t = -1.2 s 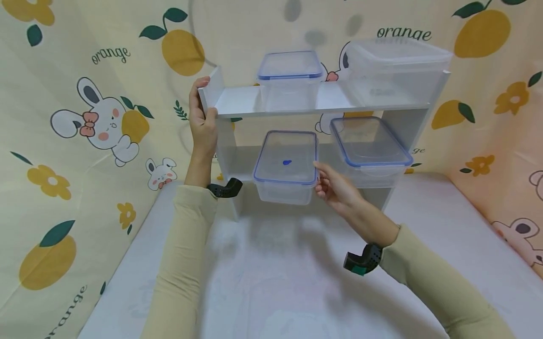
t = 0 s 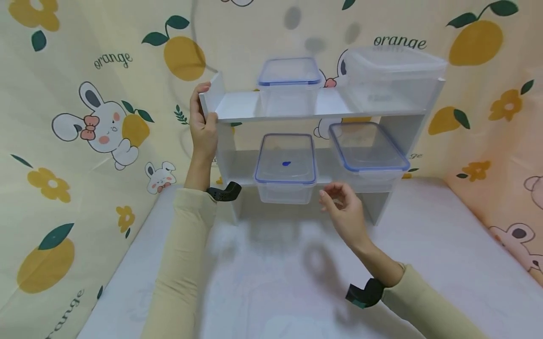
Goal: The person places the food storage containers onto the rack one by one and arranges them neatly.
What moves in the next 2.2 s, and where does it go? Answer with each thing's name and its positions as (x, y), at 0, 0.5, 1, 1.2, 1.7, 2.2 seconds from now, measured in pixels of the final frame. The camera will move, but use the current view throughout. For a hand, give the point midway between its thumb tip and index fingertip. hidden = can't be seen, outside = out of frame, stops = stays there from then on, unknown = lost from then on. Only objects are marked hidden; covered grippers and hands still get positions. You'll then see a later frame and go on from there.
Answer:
right hand: (328, 191) (319, 200) (299, 202) (293, 201) (289, 198) (290, 192)

